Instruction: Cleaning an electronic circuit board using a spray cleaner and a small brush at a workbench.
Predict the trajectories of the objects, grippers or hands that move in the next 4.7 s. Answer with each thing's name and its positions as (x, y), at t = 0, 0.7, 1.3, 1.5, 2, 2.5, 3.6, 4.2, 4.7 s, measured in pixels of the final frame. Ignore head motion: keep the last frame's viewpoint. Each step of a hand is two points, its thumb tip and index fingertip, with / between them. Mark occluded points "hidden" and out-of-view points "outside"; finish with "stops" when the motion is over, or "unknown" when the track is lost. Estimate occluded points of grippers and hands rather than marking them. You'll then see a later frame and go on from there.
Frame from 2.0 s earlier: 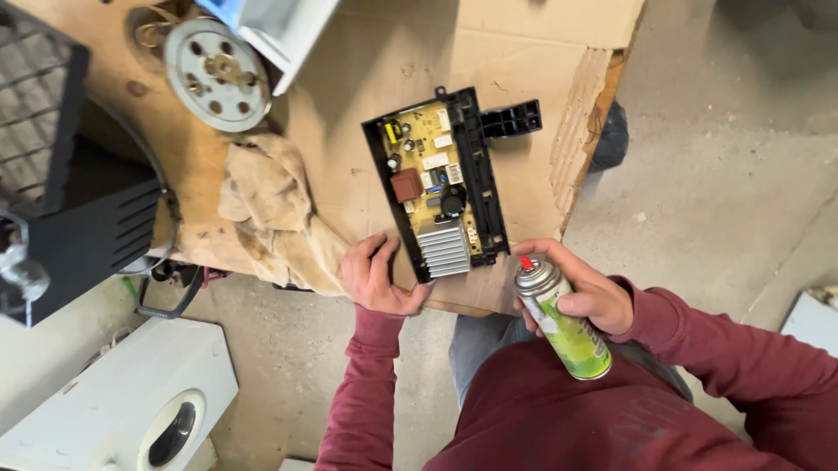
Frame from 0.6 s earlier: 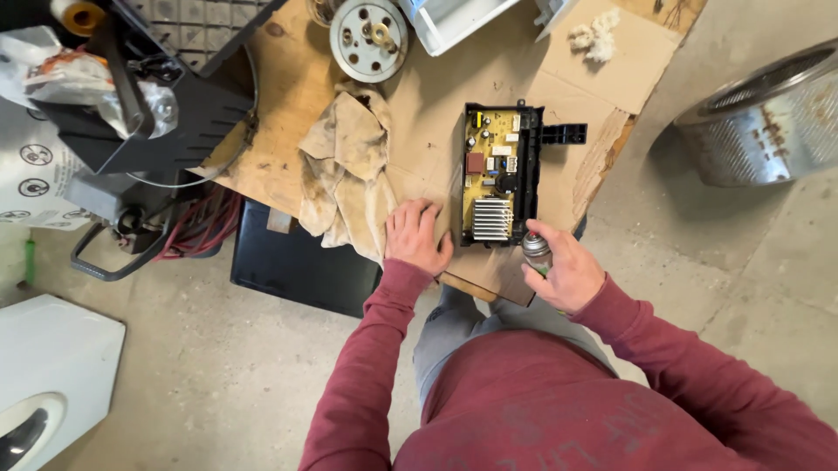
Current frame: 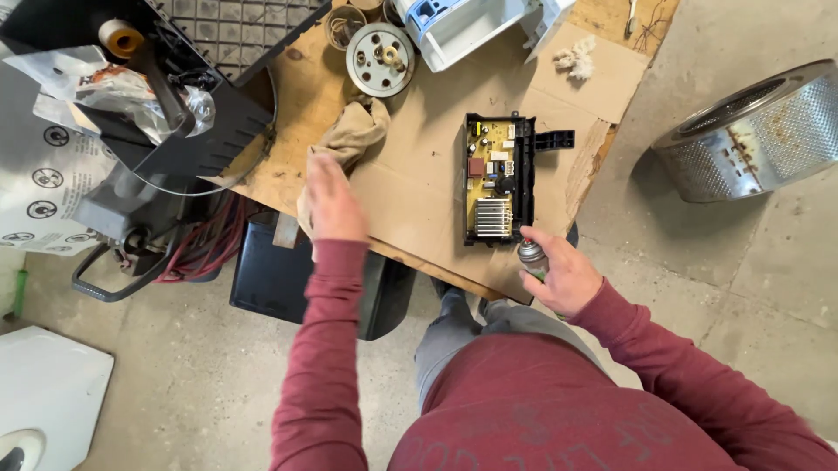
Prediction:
green spray can: (534, 260) (511, 268) (527, 270) (515, 274) (535, 252) (525, 228) (542, 164) (565, 159) (562, 148)
beige cloth rag: (343, 150) (346, 175) stops
left hand: (352, 193)/(335, 160) (435, 245)/(439, 237) (433, 248)/(437, 242) (429, 248)/(436, 241) (407, 214)/(408, 200) (415, 205)/(413, 186) stops
right hand: (525, 276)/(525, 229) (503, 285)/(502, 240) (516, 286)/(522, 240) (505, 291)/(508, 247) (520, 268)/(532, 222) (513, 246)/(517, 196) (534, 185)/(530, 136) (553, 179)/(552, 128) (553, 162)/(551, 115)

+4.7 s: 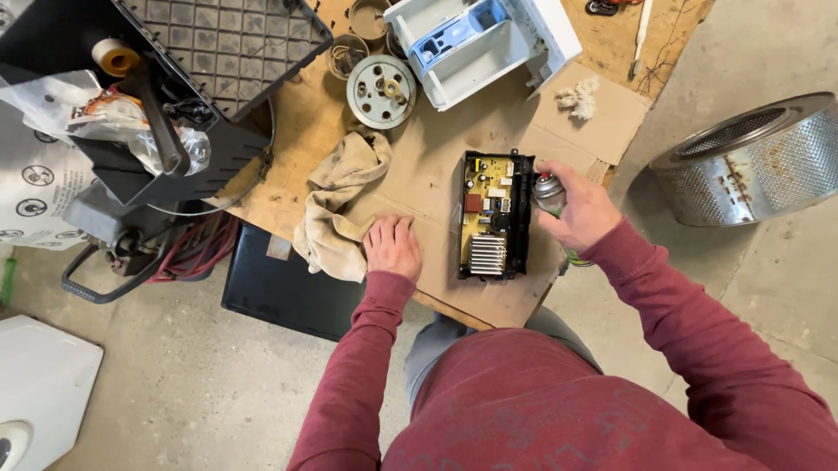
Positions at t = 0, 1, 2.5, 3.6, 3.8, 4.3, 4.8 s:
green spray can: (553, 200) (555, 235) (556, 260) (558, 281) (560, 284) (556, 296) (572, 280)
right hand: (543, 212)/(544, 167) (546, 248)/(542, 201) (547, 281)/(542, 238) (547, 298)/(552, 256) (549, 300)/(553, 259) (545, 312)/(543, 273) (557, 294)/(565, 255)

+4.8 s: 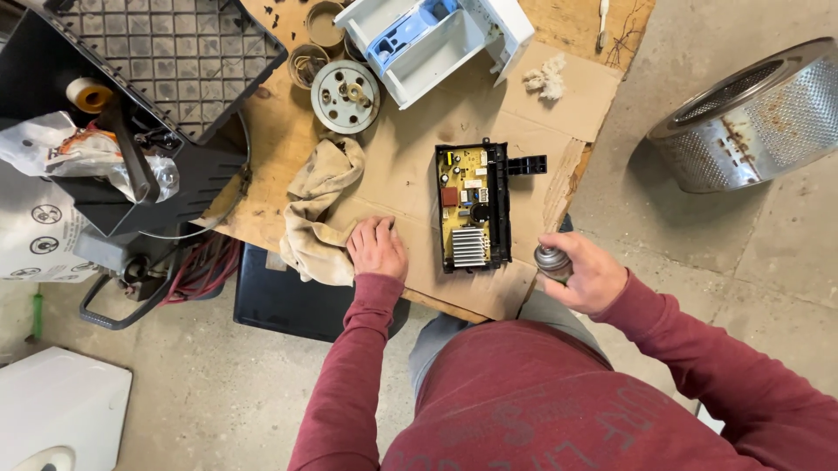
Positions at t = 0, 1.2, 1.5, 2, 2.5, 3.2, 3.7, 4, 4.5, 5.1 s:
green spray can: (554, 264) (513, 302) (495, 272) (493, 215) (488, 237) (522, 198) (521, 192) (583, 142) outside outside
right hand: (542, 280)/(543, 240) (510, 316)/(493, 284) (492, 289)/(479, 251) (487, 230)/(478, 189) (484, 255)/(470, 217) (512, 214)/(508, 171) (509, 206)/(509, 162) (565, 143)/(612, 65) outside (620, 15)/(603, 1)

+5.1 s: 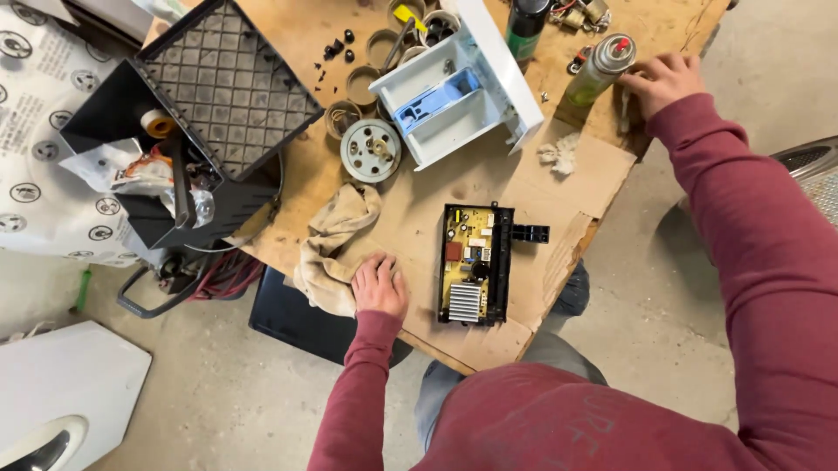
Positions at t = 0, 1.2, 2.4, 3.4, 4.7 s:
white toothbrush: (625, 105) (512, 219) (511, 216) (496, 213) (489, 219)
right hand: (642, 91)/(625, 77) (547, 208)/(537, 203) (545, 206)/(537, 199) (538, 203)/(531, 196) (527, 204)/(520, 195)

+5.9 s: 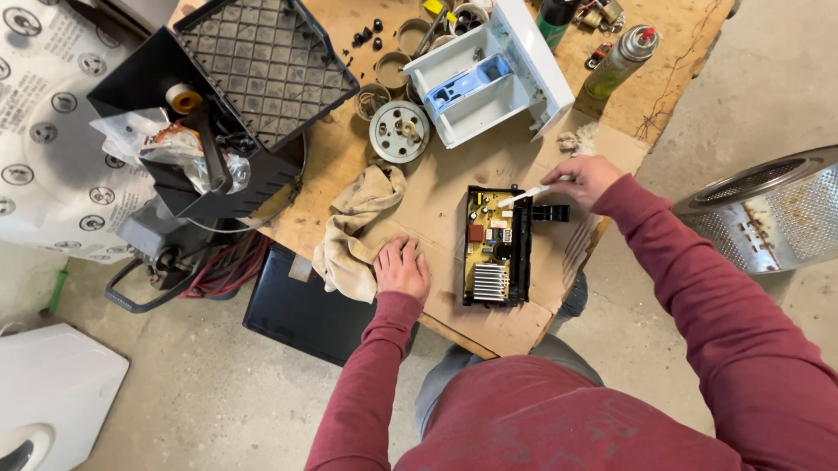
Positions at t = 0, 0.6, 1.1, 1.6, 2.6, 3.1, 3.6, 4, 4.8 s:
white toothbrush: (529, 194) (520, 197) (518, 199) (513, 202) (527, 236) (524, 231) (543, 231) (541, 227) (535, 224)
right hand: (549, 191)/(543, 184) (541, 197)/(540, 191) (537, 193)/(533, 187) (530, 185)/(526, 182) (550, 240)/(548, 234) (544, 236)/(547, 233) (563, 234)/(565, 228) (561, 233)/(562, 228) (552, 229)/(557, 228)

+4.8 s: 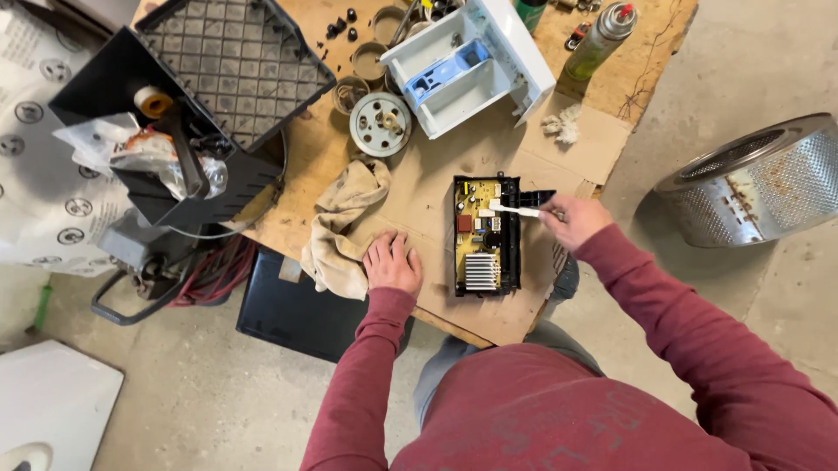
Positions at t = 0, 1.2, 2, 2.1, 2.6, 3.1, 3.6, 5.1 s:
white toothbrush: (522, 211) (517, 219) (525, 231) (521, 225) (523, 230) (505, 242) (504, 258) (515, 260)
right hand: (540, 215)/(544, 214) (537, 229)/(542, 229) (546, 235)/(549, 236) (543, 229)/(547, 228) (544, 230)/(546, 232) (523, 260)/(522, 271) (509, 265)/(504, 281) (528, 279)/(534, 280)

